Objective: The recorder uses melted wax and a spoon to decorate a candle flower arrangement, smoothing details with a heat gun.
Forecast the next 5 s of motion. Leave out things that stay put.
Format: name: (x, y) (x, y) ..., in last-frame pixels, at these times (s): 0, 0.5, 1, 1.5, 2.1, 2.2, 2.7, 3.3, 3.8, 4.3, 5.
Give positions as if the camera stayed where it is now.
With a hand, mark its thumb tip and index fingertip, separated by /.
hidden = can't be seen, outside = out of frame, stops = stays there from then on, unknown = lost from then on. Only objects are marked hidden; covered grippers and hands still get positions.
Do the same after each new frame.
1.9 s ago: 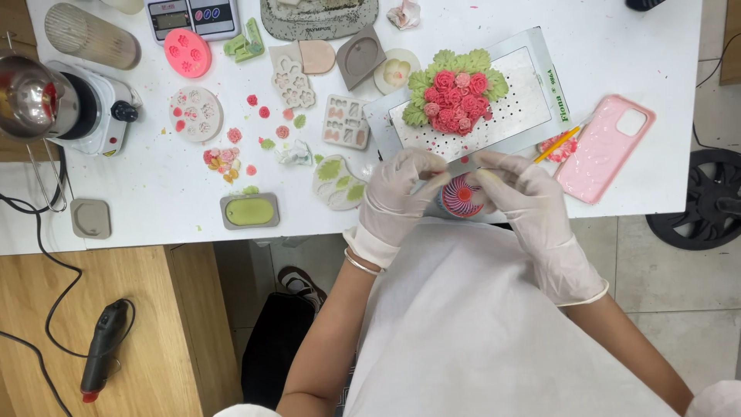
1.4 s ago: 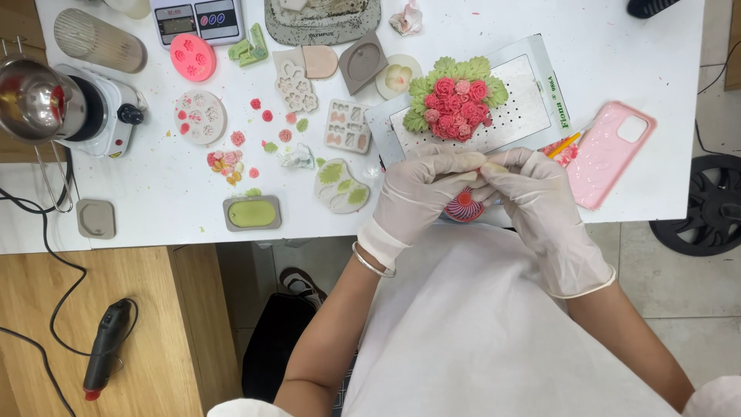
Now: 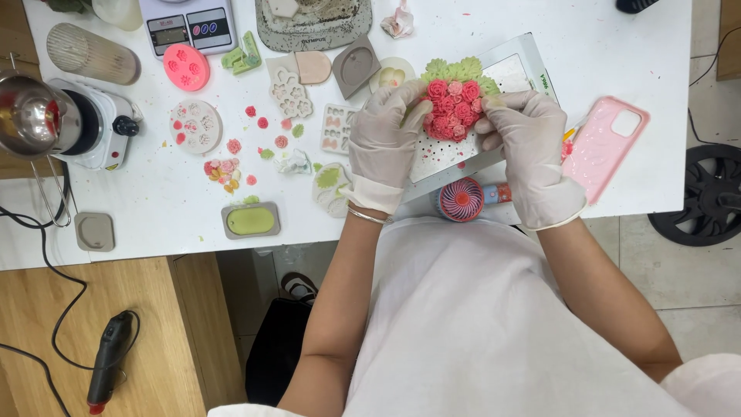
small pink wax flower: (478, 105) (495, 111) (505, 118) (495, 116) (498, 118) (493, 116) (495, 85) (498, 89) (496, 97) (496, 90) (511, 82)
left hand: (430, 107)/(422, 83) (408, 119)/(395, 88) (407, 201)/(392, 183) (424, 232)/(408, 217) (379, 222)/(369, 206) (349, 219)/(341, 202) (243, 201)/(241, 188) (261, 171)/(264, 154) (421, 93)/(426, 73) (389, 92)/(393, 73) (357, 79)/(357, 66)
right hand: (487, 98)/(488, 106) (542, 102)/(540, 113) (501, 126)/(505, 96) (490, 120)/(499, 105) (503, 125)/(509, 112) (498, 121)/(507, 111) (502, 88)/(514, 83) (505, 91)/(516, 83) (503, 99)/(519, 88) (495, 93)/(508, 86) (514, 86)/(523, 84)

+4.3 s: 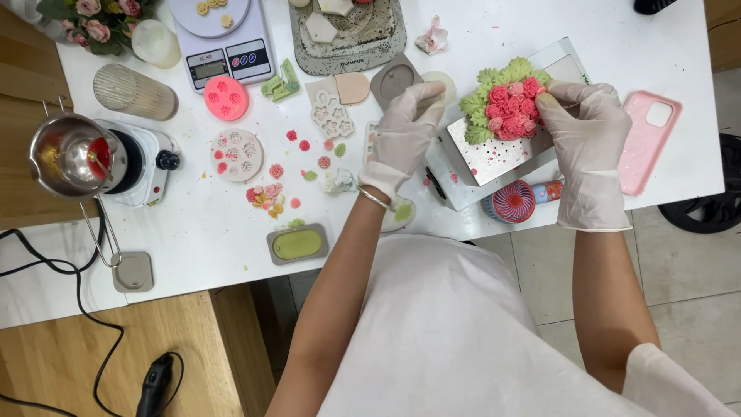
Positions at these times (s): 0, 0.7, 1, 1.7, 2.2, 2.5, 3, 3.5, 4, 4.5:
steel melting pot with wire handle: (73, 155) (73, 155) (73, 155) (73, 155) (73, 155) (73, 155) (73, 155) (53, 187) (87, 233) (171, 222)
gold spoon: (102, 164) (102, 164) (102, 164) (102, 164) (102, 164) (102, 164) (102, 164) (93, 176) (140, 195) (202, 207)
gray square mold with round cavity: (395, 81) (395, 81) (395, 81) (408, 77) (367, 101) (227, 226) (243, 222) stops
small pink wax flower: (542, 93) (559, 83) (546, 91) (551, 91) hidden hidden hidden hidden hidden hidden
left hand: (440, 103)/(441, 86) (396, 96)/(395, 85) (385, 103)/(383, 96) (416, 103)/(396, 69) (359, 133)/(358, 123) (229, 256)/(226, 242) (126, 288)/(155, 268) (98, 218)/(120, 229) (138, 272)/(151, 285) (205, 273)/(212, 282)
right hand: (541, 95)/(550, 89) (561, 87)/(570, 84) (551, 99)/(552, 96) (565, 103)/(563, 100) (589, 161)/(577, 162) (451, 194)/(449, 176) (113, 222)/(117, 172) (62, 178)/(76, 175) (125, 195)/(135, 193) (195, 208)/(205, 206)

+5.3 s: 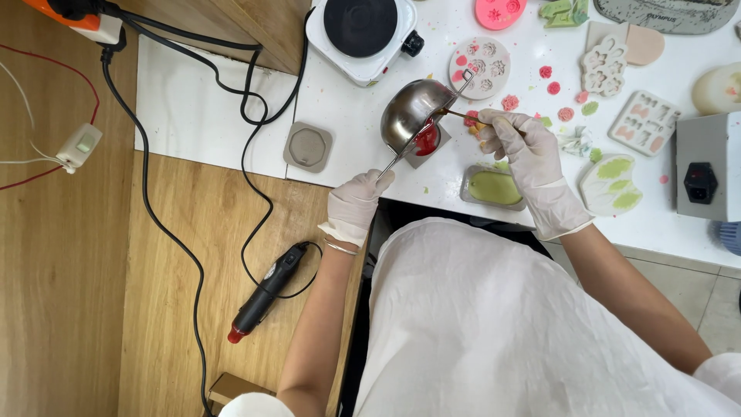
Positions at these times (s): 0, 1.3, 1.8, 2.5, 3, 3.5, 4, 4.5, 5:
steel melting pot with wire handle: (416, 115) (429, 111) (422, 110) (423, 121) (424, 119) (429, 122) (426, 126) (428, 124) (429, 119)
gold spoon: (479, 120) (509, 119) (468, 129) (482, 131) (474, 148) (477, 142) (481, 153) (485, 139) (475, 153)
left hand: (369, 186)/(388, 176) (366, 175)/(381, 165) (369, 172)/(374, 167) (372, 175)/(370, 170) (376, 171)/(364, 167) (378, 171)/(366, 169) (374, 173)/(363, 171) (371, 171)/(367, 167) (367, 169)/(370, 165)
right hand: (500, 122)/(484, 120) (514, 121)/(502, 106) (481, 146)/(480, 140) (497, 150)/(490, 135) (494, 164)/(491, 153) (487, 157)/(490, 149) (499, 173)/(488, 156) (492, 167)/(496, 148) (490, 174)/(495, 169)

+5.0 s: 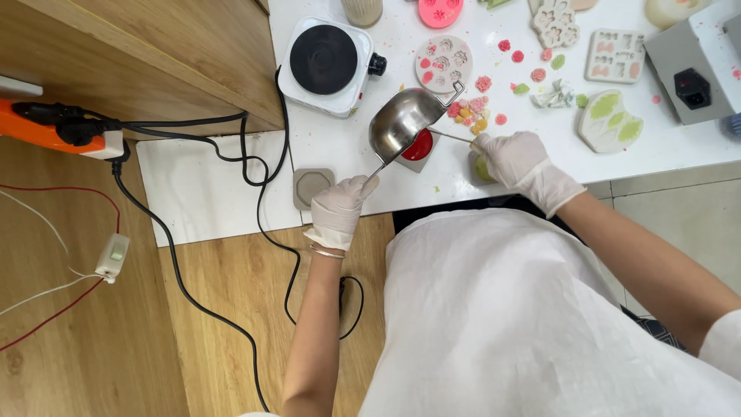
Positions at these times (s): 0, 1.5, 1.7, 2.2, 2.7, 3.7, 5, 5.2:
steel melting pot with wire handle: (405, 123) (369, 115) (372, 120) (381, 123) (397, 105) (416, 114) (409, 48) (418, 44)
gold spoon: (457, 138) (481, 138) (513, 134) (532, 138) stops
crumpled white tissue with greenish stains: (553, 95) (553, 95) (553, 95) (554, 97) (424, 93) hidden (466, 138) (483, 133)
left hand: (364, 186)/(365, 181) (371, 178)/(371, 190) (374, 183)/(374, 195) (382, 186)/(383, 200) (405, 178)/(407, 189) (398, 190)/(386, 198) (448, 147)/(433, 147) (449, 143)/(434, 141)
right hand: (480, 153)/(484, 146) (506, 162)/(502, 168) (539, 153)/(527, 166) (570, 119)/(566, 102) (415, 101)/(423, 93) (429, 129)/(430, 122) (472, 144)/(476, 142) (486, 138)/(473, 133)

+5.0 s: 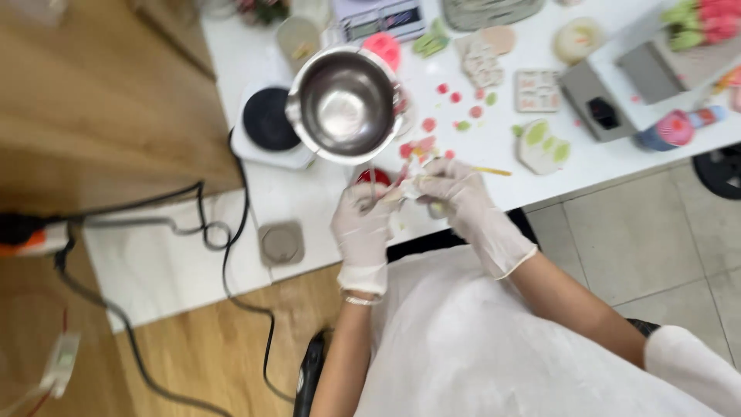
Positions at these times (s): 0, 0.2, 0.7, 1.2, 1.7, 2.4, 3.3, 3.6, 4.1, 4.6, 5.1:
steel melting pot with wire handle: (345, 104) (353, 100) (362, 95) (363, 104) (359, 116) (331, 115) (358, 110) (354, 102) (356, 116) (356, 128) (376, 136)
crumpled white tissue with greenish stains: (412, 180) (423, 177) (407, 195) (424, 171) (398, 93) (370, 183) (356, 149) (350, 156) (344, 162) (369, 99) (368, 105)
left hand: (398, 189)/(384, 191) (398, 186)/(384, 186) (401, 185)/(391, 185) (398, 197)/(380, 199) (391, 207)/(373, 214) (382, 198)/(366, 204) (369, 206)/(361, 210) (377, 196)/(355, 186) (370, 204)/(356, 184) (389, 203)/(382, 207) (399, 219)/(386, 219)
right hand: (421, 181)/(424, 178) (432, 175)/(419, 171) (402, 176)/(389, 178) (422, 174)/(419, 173) (392, 88)/(401, 95) (365, 167)/(367, 179) (369, 177)/(354, 149) (363, 167)/(351, 154) (343, 161)/(356, 156) (383, 93)/(393, 94) (359, 140)/(358, 134)

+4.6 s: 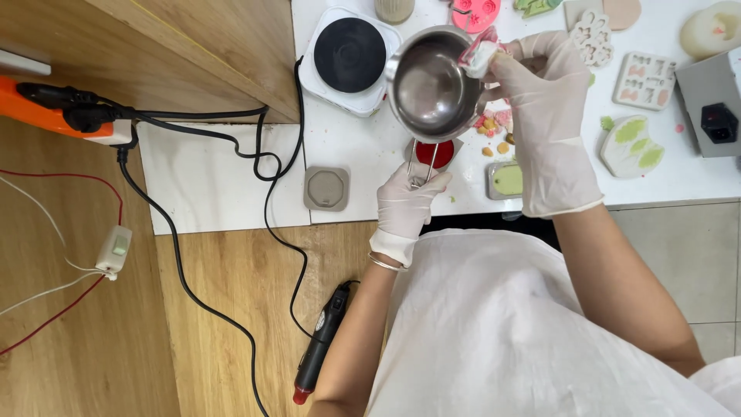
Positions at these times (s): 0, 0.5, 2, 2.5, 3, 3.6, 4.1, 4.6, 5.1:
steel melting pot with wire handle: (435, 85) (456, 99) (435, 73) (445, 69) (437, 49) (483, 60) (480, 75) (510, 55) (506, 55)
crumpled white tissue with greenish stains: (480, 54) (461, 61) (426, 119) (450, 103) (486, 149) (594, 125) (620, 101) (620, 101) hidden
left hand: (447, 176)/(436, 178) (453, 196)/(438, 192) (422, 177)/(414, 178) (427, 166)/(414, 161) (464, 161)/(451, 158) (485, 162)/(472, 162) (484, 168)/(482, 166) (506, 137)/(500, 149) (491, 154)/(488, 141)
right hand: (492, 52)/(503, 55) (434, 100)/(434, 93) (432, 155)/(418, 126) (449, 117)/(443, 97) (504, 145)/(494, 139) (575, 138)/(580, 136) outside outside (537, 51)/(527, 25)

